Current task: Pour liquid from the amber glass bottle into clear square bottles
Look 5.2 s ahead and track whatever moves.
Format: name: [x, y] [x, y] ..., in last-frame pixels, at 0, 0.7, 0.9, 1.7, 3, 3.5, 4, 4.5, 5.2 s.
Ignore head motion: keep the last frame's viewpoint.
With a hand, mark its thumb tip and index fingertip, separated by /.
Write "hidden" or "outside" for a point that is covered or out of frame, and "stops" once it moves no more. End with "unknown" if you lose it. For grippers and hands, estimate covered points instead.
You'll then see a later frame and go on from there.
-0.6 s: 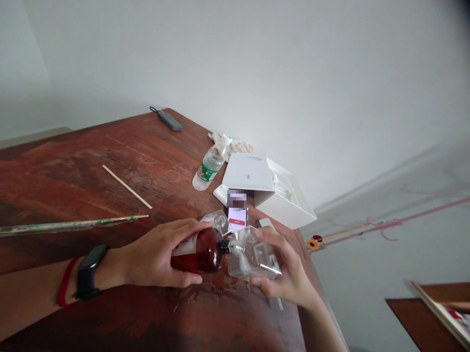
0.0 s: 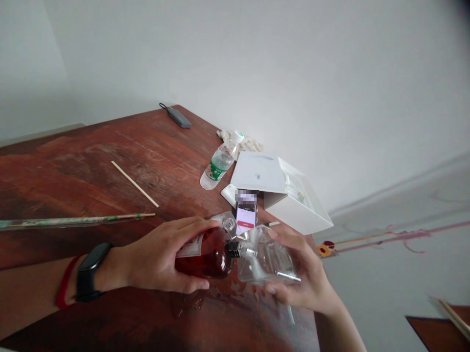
clear square bottle: [267, 259] [271, 265] [273, 265] [272, 266] [273, 267] stops
right hand: [268, 290]/[268, 235] [267, 299]/[266, 242] [268, 300]/[267, 243] [262, 302]/[269, 243] [261, 301]/[268, 243] [261, 303]/[268, 245] [263, 305]/[269, 246] [265, 300]/[267, 246] [268, 300]/[267, 244]

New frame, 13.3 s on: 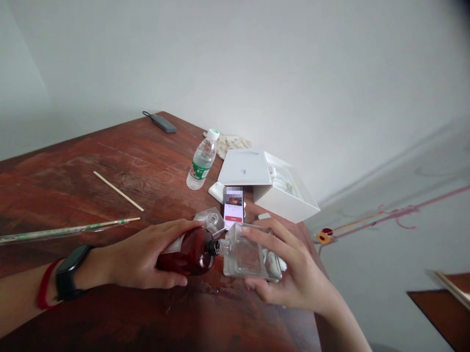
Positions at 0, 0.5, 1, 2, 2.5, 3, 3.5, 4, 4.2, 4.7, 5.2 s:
left hand: [184, 285]/[202, 225] [186, 284]/[202, 226] [186, 286]/[202, 226] [185, 283]/[202, 227] [185, 286]/[202, 225] [184, 300]/[203, 231] [182, 300]/[203, 230] [181, 299]/[202, 231] [181, 295]/[202, 230] stops
right hand: [247, 275]/[240, 232] [248, 275]/[240, 232] [247, 274]/[239, 232] [246, 275]/[249, 235] [247, 276]/[249, 234] [248, 288]/[250, 242] [249, 287]/[251, 243] [249, 286]/[251, 242] [248, 287]/[251, 242] [248, 286]/[250, 240] [247, 290]/[250, 240]

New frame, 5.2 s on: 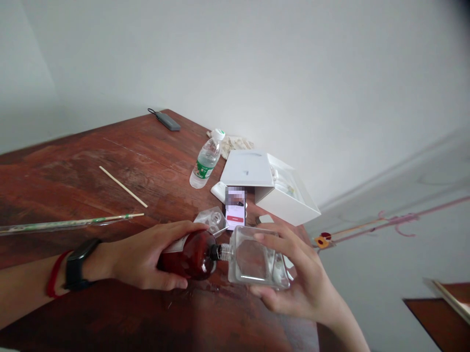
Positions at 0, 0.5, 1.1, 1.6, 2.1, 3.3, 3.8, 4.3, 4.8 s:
clear square bottle: [257, 257] [258, 256] [259, 255] [259, 256] [259, 257] [253, 251] [250, 248] [245, 244] [238, 240]
left hand: [184, 288]/[208, 228] [184, 288]/[208, 228] [184, 288]/[207, 228] [184, 286]/[206, 227] [184, 286]/[207, 227] [179, 284]/[206, 231] [179, 284]/[206, 229] [176, 280]/[208, 231] [175, 278]/[207, 229]
right hand: [250, 289]/[255, 240] [253, 288]/[253, 238] [252, 282]/[252, 236] [252, 280]/[263, 228] [248, 288]/[272, 230] [247, 279]/[267, 223] [252, 274]/[262, 222] [250, 271]/[255, 216] [245, 268]/[249, 207]

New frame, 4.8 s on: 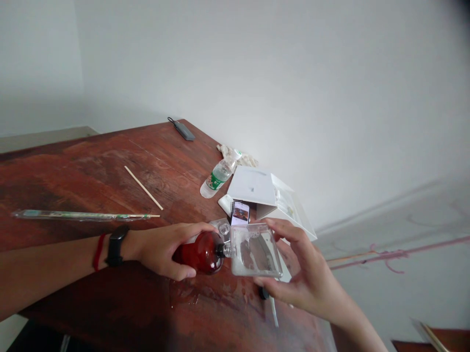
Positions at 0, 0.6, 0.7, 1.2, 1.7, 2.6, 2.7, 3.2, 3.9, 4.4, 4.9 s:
amber bottle: [201, 252] [199, 251] [198, 250] [198, 251] [199, 250] [199, 249] [199, 249] [199, 244] [197, 235] stops
clear square bottle: [254, 250] [251, 248] [250, 248] [249, 249] [249, 250] [247, 260] [247, 262] [237, 263] [237, 266] [233, 264] [231, 263]
left hand: [191, 278]/[221, 237] [191, 280]/[221, 240] [191, 279]/[220, 241] [191, 279]/[220, 241] [191, 279]/[221, 241] [189, 276]/[222, 237] [190, 275]/[222, 238] [190, 263]/[215, 227] [199, 250]/[205, 210] [197, 250]/[206, 212] [195, 249]/[207, 211]
right hand: [256, 276]/[267, 224] [253, 273]/[260, 222] [253, 273]/[259, 222] [255, 271]/[258, 222] [259, 271]/[257, 223] [240, 280]/[258, 233] [239, 279]/[263, 234] [225, 284]/[246, 241] [235, 290]/[239, 254] [229, 287]/[236, 253] [225, 285]/[236, 251]

